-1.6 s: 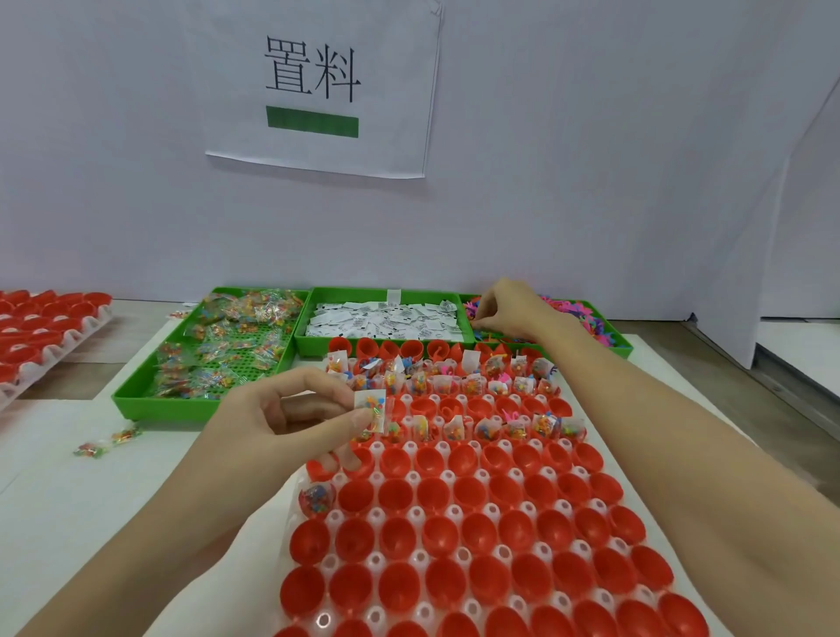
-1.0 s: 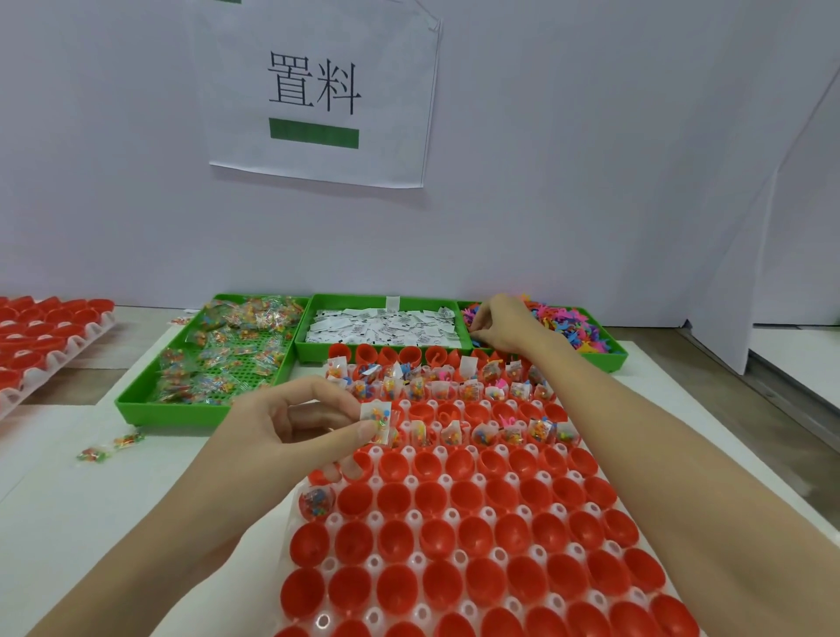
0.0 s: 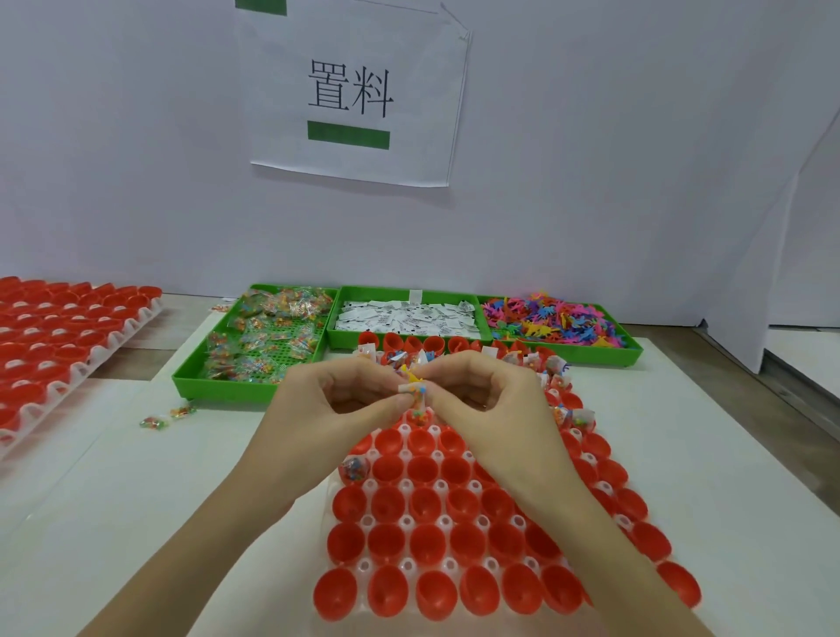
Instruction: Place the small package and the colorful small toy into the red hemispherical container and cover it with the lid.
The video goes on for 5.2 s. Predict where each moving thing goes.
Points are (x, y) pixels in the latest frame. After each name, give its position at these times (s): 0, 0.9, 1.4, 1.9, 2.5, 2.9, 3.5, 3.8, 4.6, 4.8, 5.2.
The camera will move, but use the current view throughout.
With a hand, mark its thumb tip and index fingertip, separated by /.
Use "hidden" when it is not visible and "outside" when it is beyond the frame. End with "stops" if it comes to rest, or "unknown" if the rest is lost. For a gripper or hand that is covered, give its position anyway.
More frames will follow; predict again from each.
small clear candy packet with white slip: (416, 397) (385, 466) stops
left hand: (415, 402)/(410, 391) (392, 456)/(382, 452) (387, 469)/(384, 463) (390, 458)/(381, 455) (388, 456)/(390, 451) (339, 367)/(346, 361) (285, 384)/(293, 374) (246, 376)/(270, 349) (359, 374)/(367, 364) (353, 372)/(360, 364) (356, 379)/(362, 362)
right hand: (422, 387)/(415, 375) (386, 459)/(386, 455) (385, 471)/(390, 462) (381, 440)/(422, 492) (412, 405)/(415, 462) (462, 369)/(451, 428) (480, 362)/(465, 422) (470, 371)/(461, 432) (437, 328)/(434, 325) (437, 334)/(440, 327) (450, 318)/(452, 320)

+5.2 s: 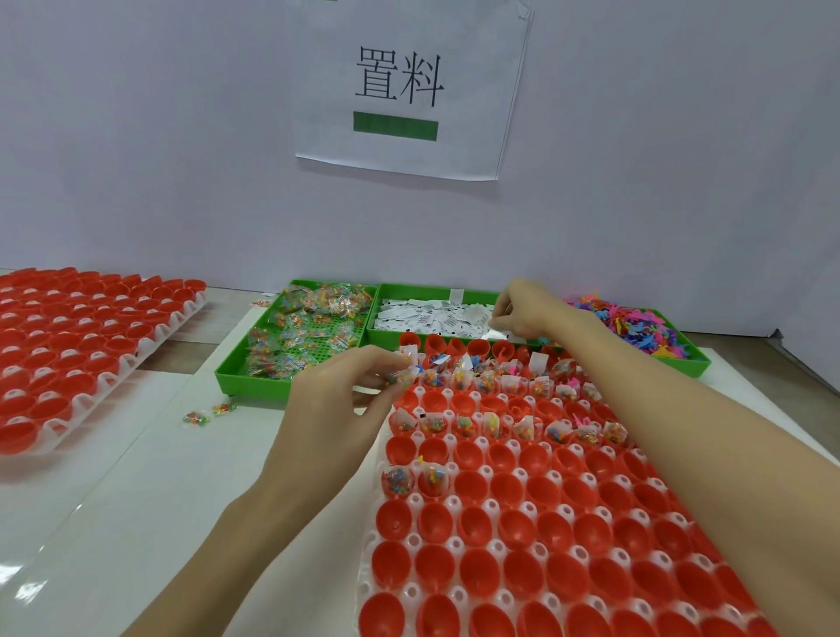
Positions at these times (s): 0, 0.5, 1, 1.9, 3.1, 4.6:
small clear candy packet: (408, 376) (402, 379) (448, 408) (466, 416) (405, 379) (460, 421)
small white paper slip: (495, 334) (510, 312) (519, 368) (472, 414) (408, 376) (463, 418)
left hand: (401, 385)/(408, 367) (410, 386)/(403, 376) (445, 406)/(438, 363) (478, 434)/(461, 417) (408, 381)/(402, 371) (468, 441)/(454, 416)
right hand: (494, 321)/(495, 323) (508, 313)/(521, 328) (524, 349)/(521, 366) (507, 426)/(482, 430) (578, 348)/(580, 346) (522, 398)/(524, 409)

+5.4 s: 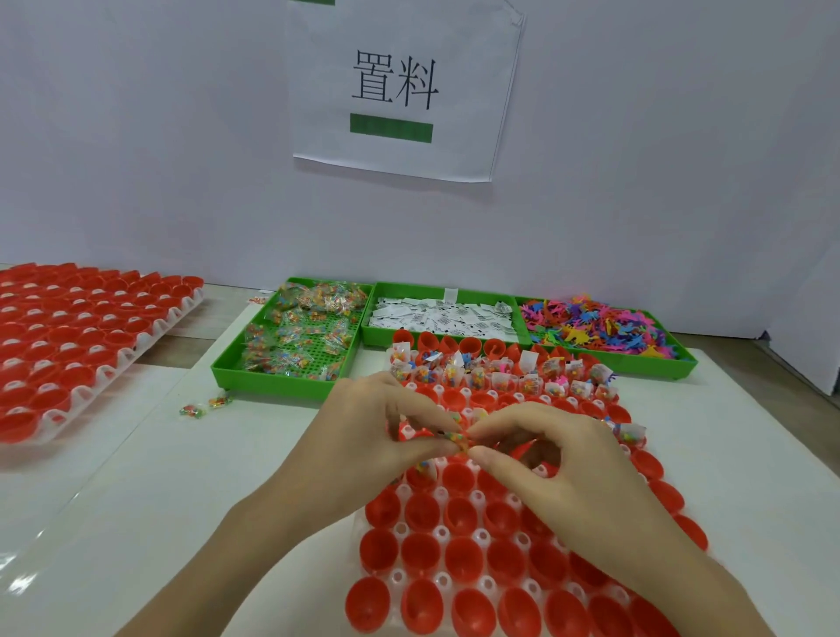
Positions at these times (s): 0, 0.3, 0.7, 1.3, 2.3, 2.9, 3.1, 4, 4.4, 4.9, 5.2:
small clear candy packet: (458, 440) (463, 447) (459, 474) (456, 484) (458, 475) stops
small white paper slip: (458, 437) (461, 444) hidden hidden (460, 471) stops
left hand: (460, 450)/(467, 428) (465, 461)/(457, 434) (457, 468)/(461, 467) (460, 477)/(463, 473) (442, 473)/(448, 453) (319, 382)/(323, 380) (314, 377)/(320, 378) (395, 386)/(426, 361) (412, 396)/(432, 373) (415, 398)/(416, 379) (424, 398)/(414, 374)
right hand: (476, 452)/(469, 442) (476, 451)/(477, 451) (469, 477)/(472, 482) (459, 476)/(461, 497) (482, 449)/(485, 472) (518, 423)/(508, 450) (525, 418)/(516, 445) (509, 316)/(505, 318) (497, 337)/(500, 334) (508, 322)/(507, 324) (516, 307)/(512, 309)

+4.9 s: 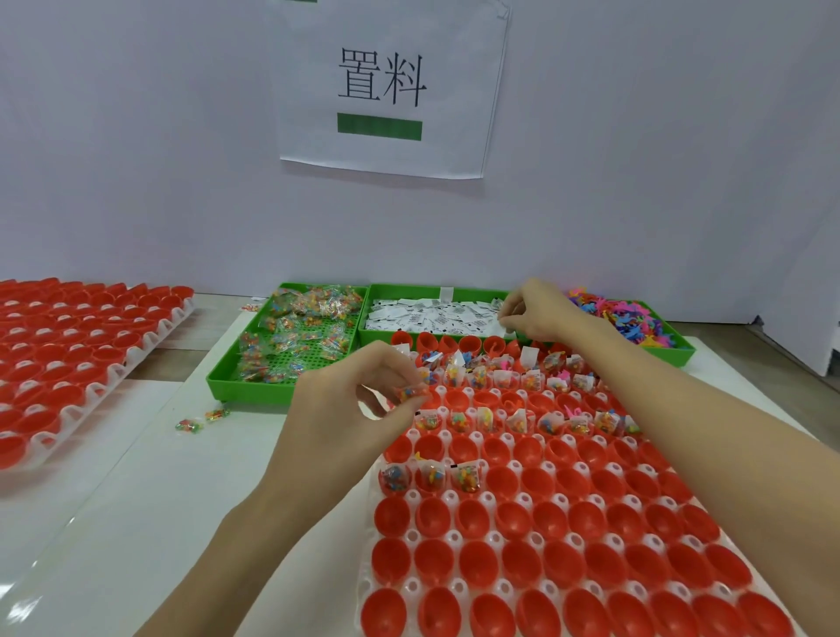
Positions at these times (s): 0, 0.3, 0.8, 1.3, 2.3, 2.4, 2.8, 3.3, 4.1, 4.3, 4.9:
small clear candy packet: (412, 391) (427, 387) (470, 435) (471, 457) (459, 425) (459, 423) (457, 421) (463, 420) (487, 439) (506, 450) (498, 473)
small white paper slip: (500, 326) (501, 313) (480, 436) (472, 452) (458, 417) (456, 415) (454, 413) (462, 414) (490, 431) (509, 443) (502, 470)
left hand: (419, 402)/(420, 383) (429, 402)/(418, 378) (472, 449)/(459, 435) (488, 477)/(475, 434) (461, 430)/(454, 423) (461, 426)/(452, 420) (455, 424)/(447, 418) (466, 425)/(456, 418) (492, 445)/(491, 431) (512, 457)/(511, 439) (500, 478)/(490, 475)
right hand: (506, 320)/(504, 322) (514, 304)/(509, 307) (486, 435)/(483, 441) (484, 453)/(477, 458) (530, 332)/(530, 327) (530, 332)/(530, 327) (550, 322)/(549, 323) (553, 321)/(548, 315) (508, 443)/(496, 433) (517, 454)/(511, 444) (507, 479)/(505, 475)

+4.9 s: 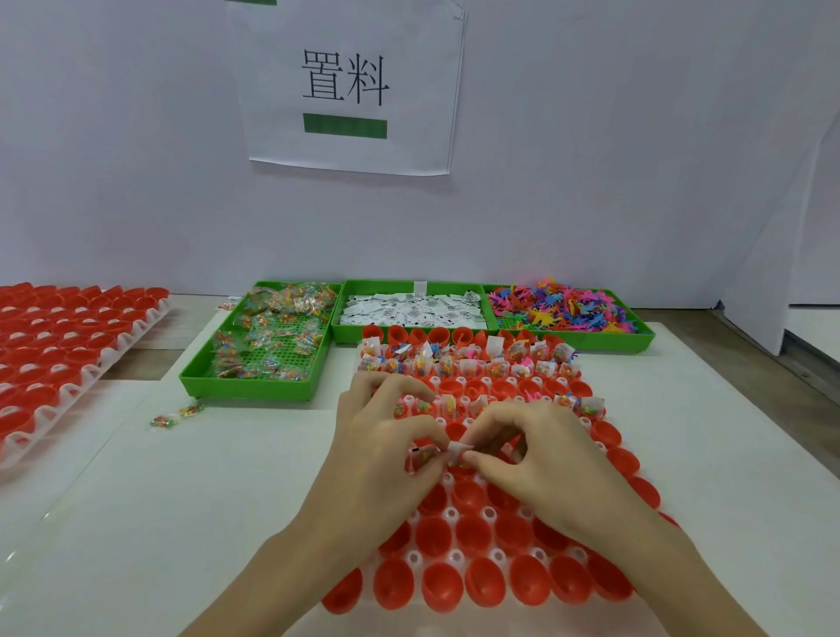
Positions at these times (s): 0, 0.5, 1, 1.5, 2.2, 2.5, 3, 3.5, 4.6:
left hand: (457, 458)/(447, 456) (462, 459)/(455, 463) (463, 460)/(455, 468) (455, 474)/(464, 466) (284, 383)/(287, 381) (271, 379)/(274, 376) (334, 348)/(329, 339) (339, 411)/(402, 369) (312, 407)/(366, 362)
right hand: (464, 458)/(460, 455) (467, 451)/(457, 453) (465, 457)/(462, 459) (507, 436)/(459, 461) (529, 408)/(489, 427) (527, 405)/(491, 420) (512, 364)/(481, 362) (472, 310)/(469, 312) (460, 318)/(458, 318)

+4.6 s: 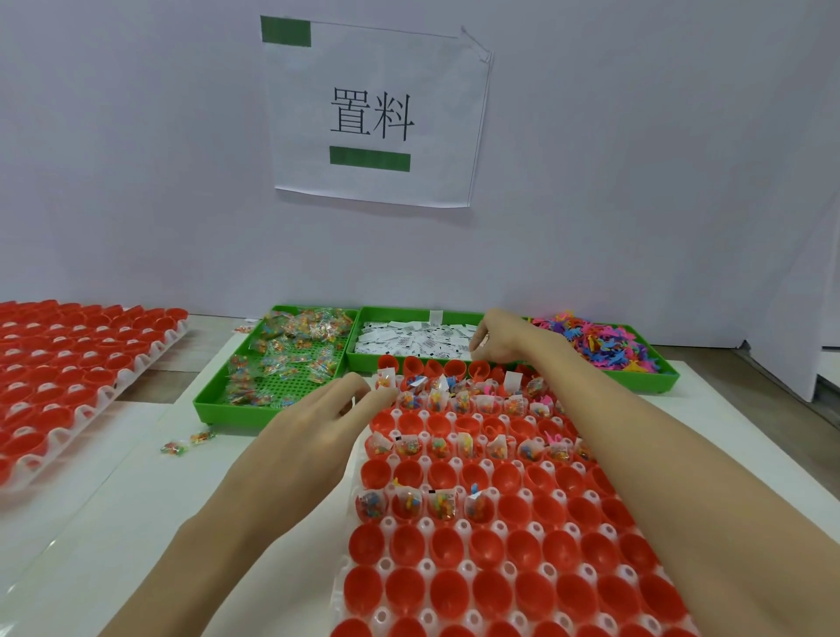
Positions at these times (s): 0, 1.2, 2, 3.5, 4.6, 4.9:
small clear candy packet: hidden (445, 436) (489, 469) (474, 453) (471, 461) (492, 480)
small white paper slip: hidden (472, 427) (491, 464) (471, 449) (471, 455) (490, 470)
small red plastic toy: hidden hidden hidden (582, 334) (561, 419) (511, 452)
left hand: (325, 441)/(383, 397) (442, 446)/(451, 428) (488, 477)/(485, 473) (467, 472)/(469, 460) (460, 472)/(467, 458) (486, 485)/(476, 459)
right hand: (477, 351)/(474, 350) (481, 420)/(470, 412) (518, 448)/(501, 450) (589, 343)/(582, 341) (559, 433)/(549, 415) (511, 468)/(515, 461)

